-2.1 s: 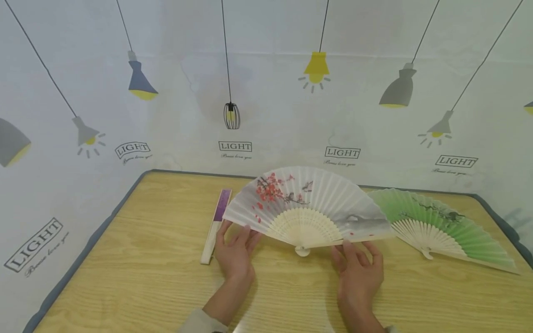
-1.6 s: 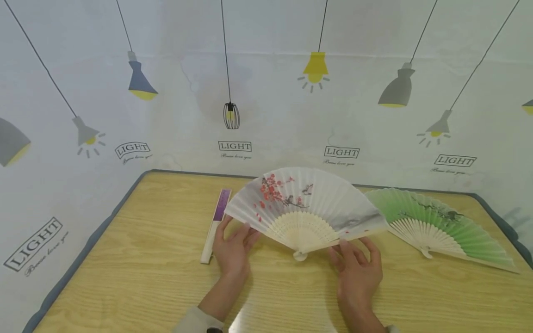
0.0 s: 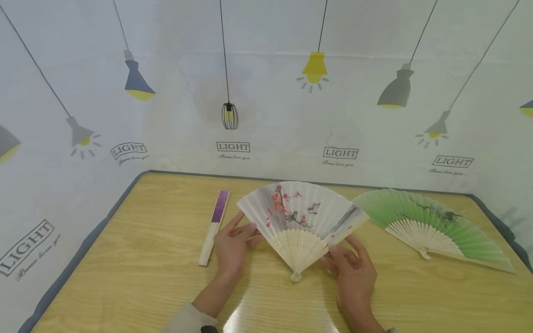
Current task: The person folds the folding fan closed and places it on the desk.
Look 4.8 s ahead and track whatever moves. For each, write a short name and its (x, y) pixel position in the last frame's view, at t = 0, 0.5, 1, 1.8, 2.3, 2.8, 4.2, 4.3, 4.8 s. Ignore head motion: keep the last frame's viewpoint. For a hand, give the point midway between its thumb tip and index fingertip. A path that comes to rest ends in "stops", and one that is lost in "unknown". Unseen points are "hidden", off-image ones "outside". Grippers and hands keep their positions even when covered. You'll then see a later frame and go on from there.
white folding fan with red blossoms: (297, 228) (296, 234) (295, 237) (296, 241) (296, 244) (296, 246) (296, 252) stops
left hand: (251, 214) (254, 215) (256, 216) (259, 217) (262, 218) (264, 218) (271, 221) stops
right hand: (336, 235) (331, 237) (329, 238) (325, 238) (323, 239) (320, 240) (314, 244) stops

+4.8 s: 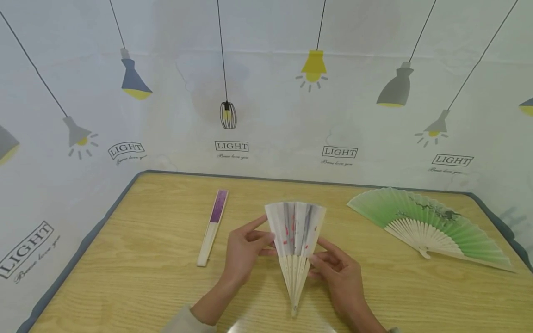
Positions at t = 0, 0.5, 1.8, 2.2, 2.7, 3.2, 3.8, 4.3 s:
left hand: (272, 222) (273, 222) (278, 227) (278, 227) (279, 228) (282, 230) stops

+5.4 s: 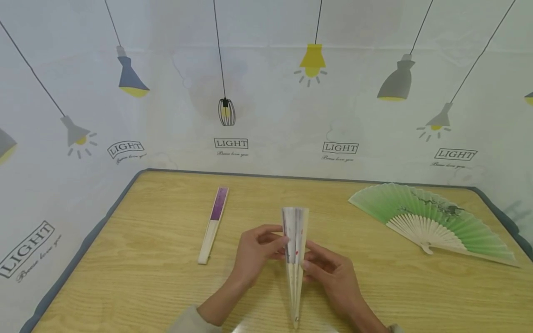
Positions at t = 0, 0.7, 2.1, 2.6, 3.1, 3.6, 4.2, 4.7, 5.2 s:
white folding fan with red blossoms: (295, 262) (295, 262) (296, 261) (296, 261) (295, 264) (295, 264) (285, 251) (272, 239) (267, 232)
left hand: (287, 230) (286, 230) (289, 229) (291, 230) (292, 232) (291, 232) (282, 225) (271, 216) (265, 213)
right hand: (303, 248) (303, 246) (302, 246) (302, 246) (300, 248) (301, 247) (291, 234) (278, 224) (271, 218)

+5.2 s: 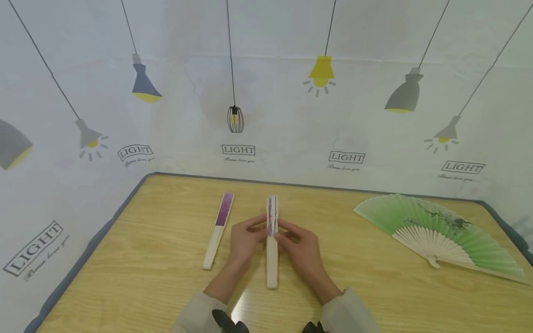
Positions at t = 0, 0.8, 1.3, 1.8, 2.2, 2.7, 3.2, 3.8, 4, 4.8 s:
white folding fan with red blossoms: (272, 239) (269, 236) (268, 237) (262, 234) (254, 233) (249, 234) stops
left hand: (271, 219) (269, 218) (267, 219) (261, 216) (252, 216) (246, 215) (248, 212) (306, 221) (322, 224) (348, 234)
right hand: (276, 224) (274, 221) (273, 220) (269, 220) (263, 219) (259, 218) (270, 219) (343, 227) (366, 234) (454, 261)

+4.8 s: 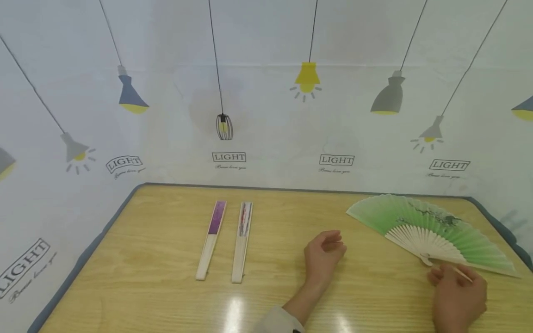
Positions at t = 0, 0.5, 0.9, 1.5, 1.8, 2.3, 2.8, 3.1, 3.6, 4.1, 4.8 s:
green folding fan: (429, 229) (429, 229) (426, 228) (417, 226) (399, 227) (378, 225) (361, 219) (347, 212) (326, 199) (323, 198) (327, 202)
left hand: (341, 236) (353, 244) (352, 245) (347, 239) (340, 233) (328, 228) (315, 224) (299, 222) (278, 215) (274, 214) (279, 214)
right hand: (446, 259) (448, 250) (439, 249) (431, 252) (414, 251) (393, 247) (383, 242) (376, 241) (355, 232) stops

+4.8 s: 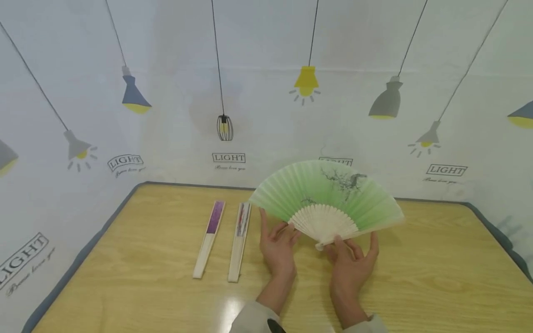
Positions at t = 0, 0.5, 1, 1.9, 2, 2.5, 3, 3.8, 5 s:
green folding fan: (324, 203) (323, 205) (322, 207) (318, 209) (318, 209) (317, 210) (316, 212) (314, 214) (313, 215)
right hand: (351, 230) (350, 230) (348, 229) (343, 227) (342, 227) (340, 226) (337, 227) (333, 227) (328, 227)

